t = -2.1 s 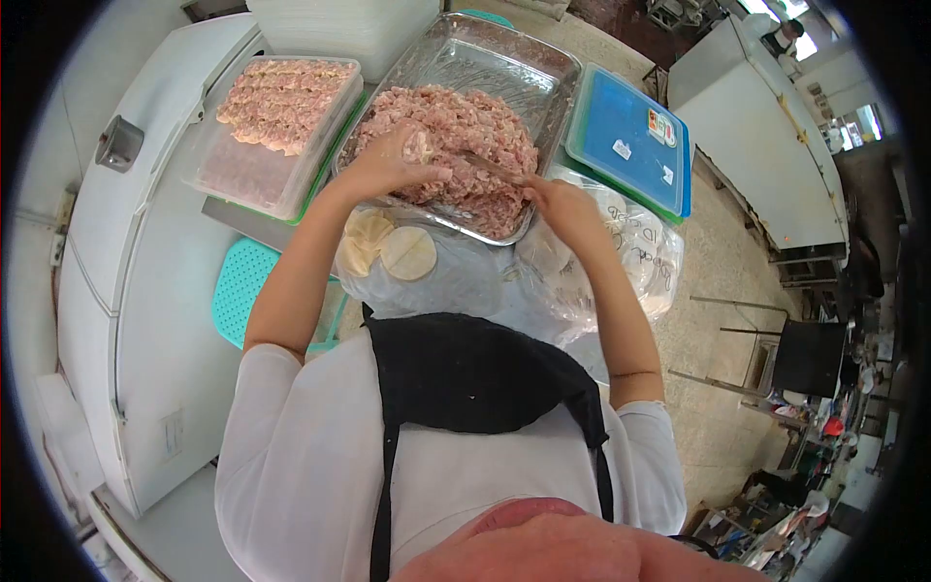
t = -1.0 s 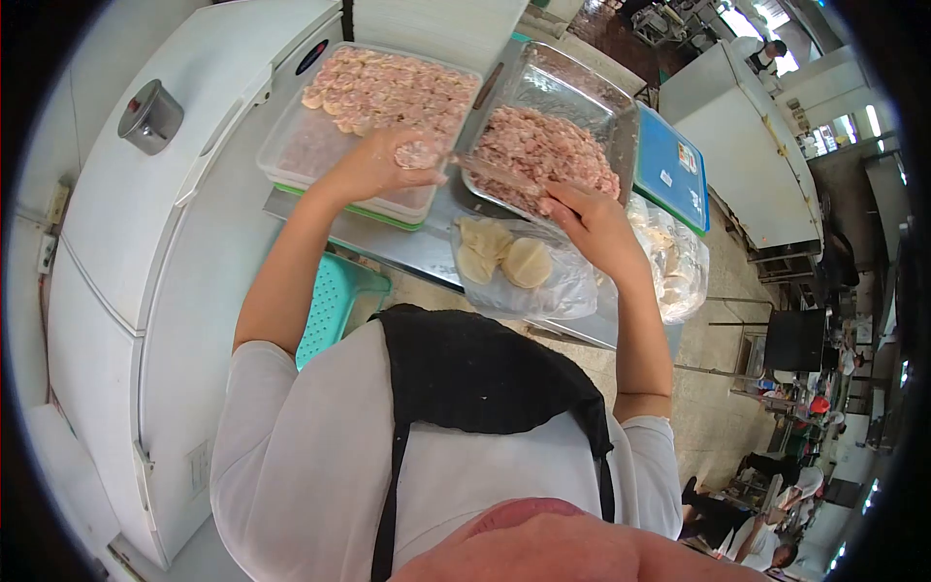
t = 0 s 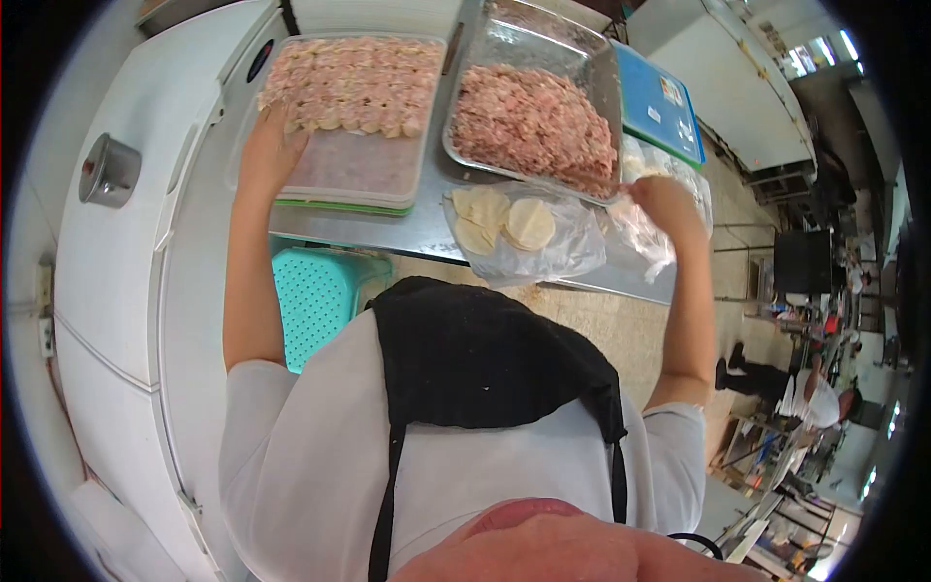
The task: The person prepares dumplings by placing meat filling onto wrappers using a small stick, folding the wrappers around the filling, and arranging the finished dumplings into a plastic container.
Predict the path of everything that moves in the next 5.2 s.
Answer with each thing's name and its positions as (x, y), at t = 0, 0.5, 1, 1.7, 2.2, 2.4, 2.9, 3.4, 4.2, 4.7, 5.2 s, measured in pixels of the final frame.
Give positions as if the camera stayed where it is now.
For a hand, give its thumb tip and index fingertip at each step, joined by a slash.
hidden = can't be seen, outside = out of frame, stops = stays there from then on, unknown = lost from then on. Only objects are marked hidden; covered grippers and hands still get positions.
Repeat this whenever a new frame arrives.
wooden spreading stick: (599, 183) (607, 189) (626, 185) hidden hidden hidden hidden (589, 119) (572, 128) (592, 133) (630, 135)
round wrapper made into a dumpling: hidden hidden hidden (513, 179) (468, 155) (450, 150) (471, 192) (521, 103) (531, 109) (531, 110) (592, 116)
loose pile of dumpling wrappers: (479, 218) (489, 209) (517, 206) (508, 222) stops
left hand: (299, 121)/(289, 89) (494, 215)/(492, 198) (545, 217)/(539, 201) (511, 186)/(505, 175) (463, 152)/(479, 136) (449, 141)/(454, 134) (470, 185)/(476, 175) (509, 79)/(519, 80) (491, 58)/(537, 75) (493, 59)/(528, 72) (611, 122)/(590, 81)
right hand: (628, 185)/(641, 193) (634, 193)/(633, 196) (652, 180)/(651, 182) (609, 191)/(614, 193) (572, 180)/(574, 184) (566, 174)/(569, 178) (524, 156)/(528, 155) (600, 120)/(587, 133) (587, 146)/(590, 143) (619, 157)/(622, 152) (658, 154)/(644, 163)

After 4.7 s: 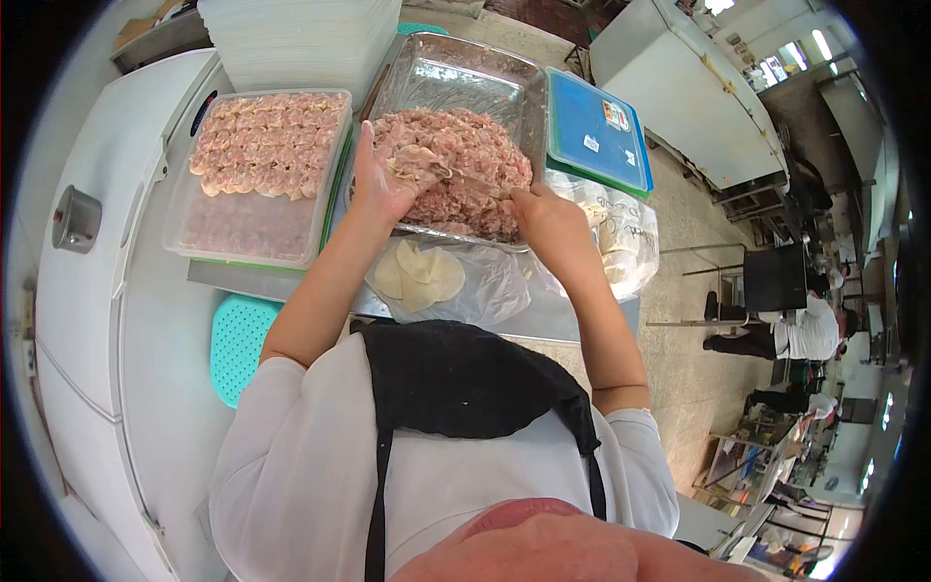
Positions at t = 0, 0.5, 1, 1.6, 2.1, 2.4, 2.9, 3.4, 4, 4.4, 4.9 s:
wooden spreading stick: (480, 180) (528, 177) (531, 182) (522, 214) (524, 176) (402, 193) (465, 178) (493, 200) (422, 179) (383, 210) (446, 214)
round wrapper made into a dumpling: (415, 163) (472, 164) (469, 174) (488, 203) (416, 186) (341, 184) (364, 135) (396, 173) (329, 185) (236, 194) (194, 173)
left hand: (368, 116)/(415, 121) (492, 169)/(474, 124) (490, 194)/(477, 171) (514, 224)/(511, 176) (442, 216)/(422, 152) (367, 207)/(357, 165) (356, 104)/(396, 111) (424, 199)/(433, 129) (352, 217)/(348, 153) (248, 211)/(245, 175) (196, 184)/(185, 157)
right hand: (512, 204)/(517, 197) (560, 195)/(549, 205) (565, 197)/(562, 183) (559, 231)/(545, 218) (562, 203)/(554, 187) (452, 212)/(452, 194) (481, 211)/(482, 187) (520, 217)/(517, 206) (455, 214)/(463, 192) (406, 232)/(412, 214) (458, 254)/(455, 243)

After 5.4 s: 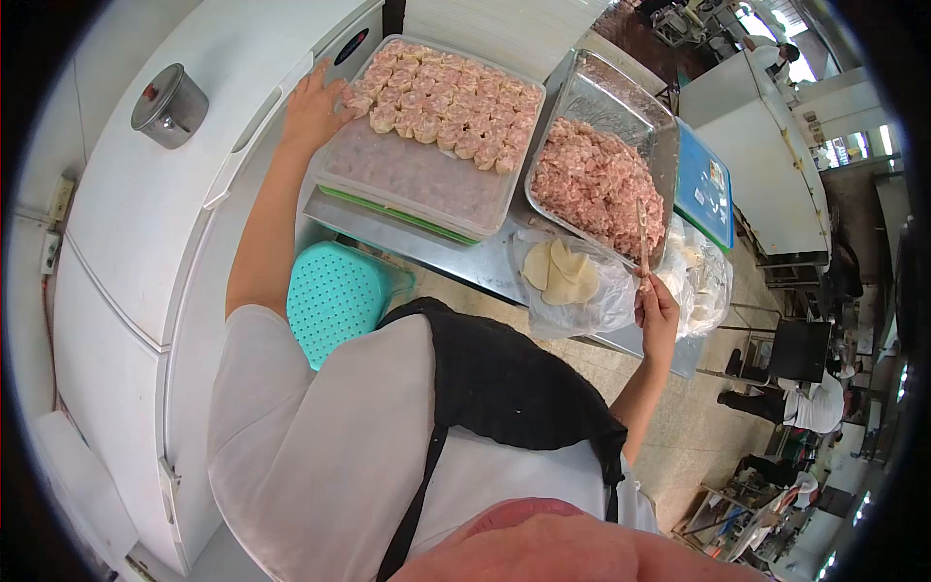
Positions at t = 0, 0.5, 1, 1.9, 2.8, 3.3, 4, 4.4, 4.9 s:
wooden spreading stick: (643, 244) (638, 254) (626, 253) (602, 237) (623, 230) (580, 214) (641, 243) stops
round wrapper made into a dumpling: (356, 102) (357, 110) (358, 105) (557, 207) (557, 194) (517, 177) (356, 108) (353, 110) hidden
left hand: (349, 109)/(344, 83) (340, 115)/(344, 91) (354, 113)/(349, 84) (577, 234)/(601, 185) (572, 236)/(575, 185) (538, 220)/(540, 166) (353, 117)/(347, 87) (350, 123)/(346, 89) (367, 123)/(371, 88)
right hand: (646, 278)/(637, 267) (639, 288)/(632, 276) (632, 287)/(624, 277) (639, 265)/(637, 250) (652, 263)/(658, 246) (614, 253)/(616, 235) (650, 276)/(648, 267) stops

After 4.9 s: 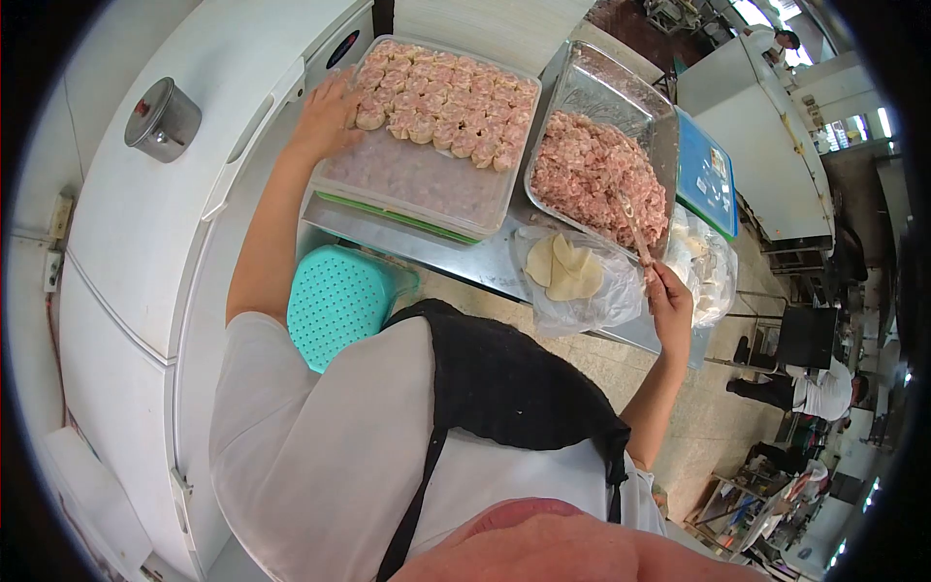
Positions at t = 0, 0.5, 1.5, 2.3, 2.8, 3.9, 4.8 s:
wooden spreading stick: (637, 236) (641, 240) (614, 233) (612, 249) (619, 258) (704, 258) (735, 279)
left hand: (361, 126)/(363, 90) (383, 126)/(393, 87) (400, 126)/(414, 98) (317, 94)/(318, 84) (339, 72)/(332, 67) (483, 137)/(470, 103) (449, 173)/(436, 168)
right hand: (648, 270)/(646, 260) (650, 272)/(645, 262) (631, 269)/(626, 258) (625, 279)/(623, 270) (629, 287)/(626, 279) (673, 262)/(673, 248) (702, 289)/(703, 276)

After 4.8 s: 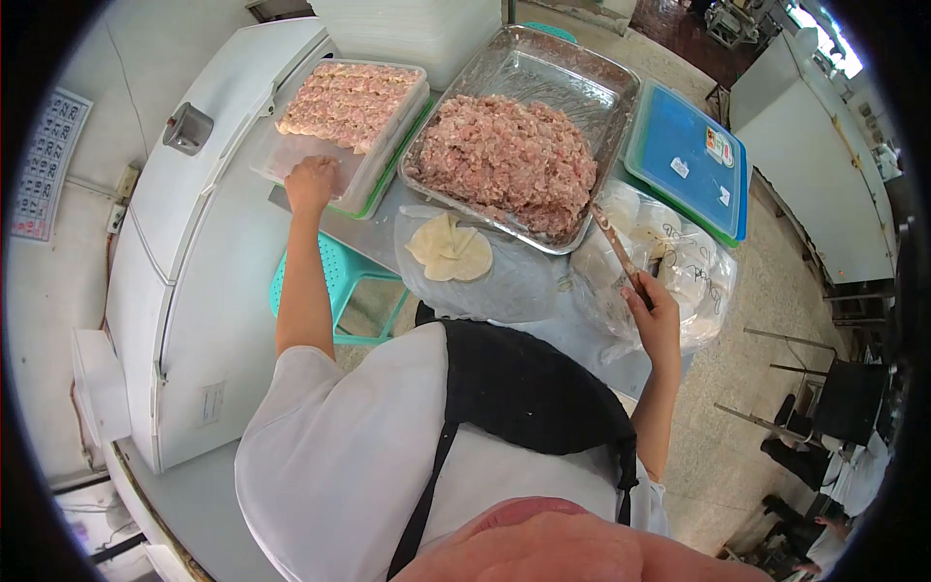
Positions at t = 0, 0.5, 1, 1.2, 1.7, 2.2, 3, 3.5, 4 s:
wooden spreading stick: (618, 253) (554, 229) (473, 170) (462, 166) hidden hidden (579, 198) stops
loose pile of dumpling wrappers: (448, 249) (448, 249) (448, 249) (448, 249) (448, 249) (432, 231) hidden hidden (401, 251)
stack of round dumpling wrappers: hidden hidden hidden hidden hidden hidden (471, 250) (501, 195) (487, 185)
left hand: (332, 160)/(328, 158) (324, 154)/(321, 148) (338, 148)/(328, 135) (340, 139)/(337, 120) (345, 144)/(339, 116) (461, 258)/(465, 245) (464, 249)/(468, 230) (458, 181)/(489, 178) (447, 119)/(528, 155)
right hand: (627, 287)/(635, 272) (587, 256)/(586, 240) (530, 184)/(547, 192) (518, 180)/(536, 188) (515, 221)/(520, 225) (520, 225)/(533, 227) (512, 236)/(511, 222) (505, 188)/(515, 172) (504, 173)/(511, 160)

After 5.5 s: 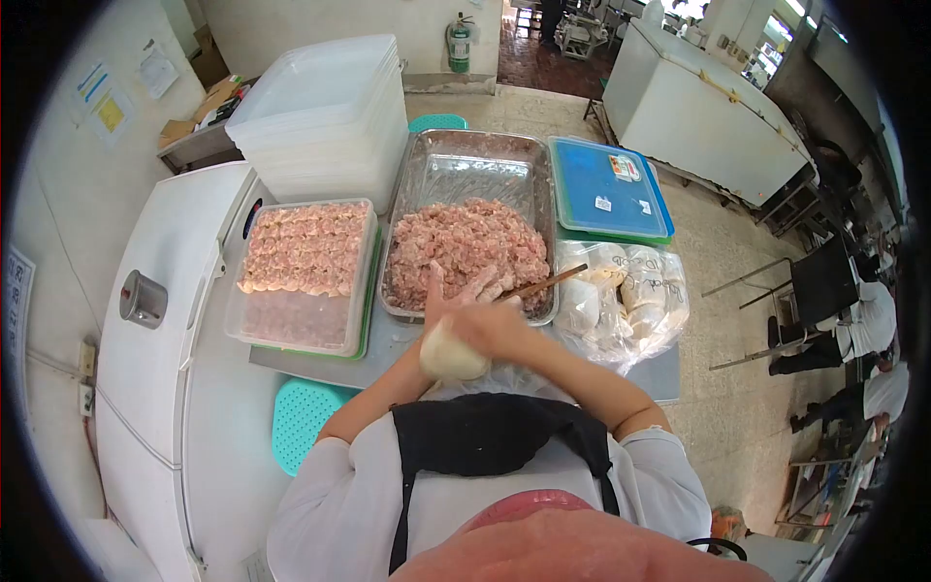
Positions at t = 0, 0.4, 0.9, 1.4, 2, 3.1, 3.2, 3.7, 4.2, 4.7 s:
stack of round dumpling wrappers: (454, 351) (515, 281) (476, 297) (470, 331) (513, 301) (486, 310) (495, 319) (508, 365) (514, 371) (484, 365)
stack of round dumpling wrappers: (467, 357) (467, 357) (467, 357) (467, 357) (467, 357) (467, 357) (467, 357) (468, 354) (462, 340) (398, 325)
left hand: (425, 266)/(494, 265) (426, 250)/(487, 249) (455, 271)/(481, 271) (440, 264)/(500, 269) (455, 283)/(516, 278) (414, 277)/(471, 287) (436, 305)/(448, 294) (457, 372)/(468, 358) (449, 335)/(451, 322) (381, 319)/(384, 303)
right hand: (460, 328)/(454, 311) (489, 275)/(492, 251) (482, 286)/(482, 246) (475, 323)/(466, 303) (519, 299)/(507, 274) (498, 305)/(493, 281) (500, 314)/(497, 292) (502, 343)/(505, 327) (524, 360)/(527, 341) (485, 355)/(477, 335)

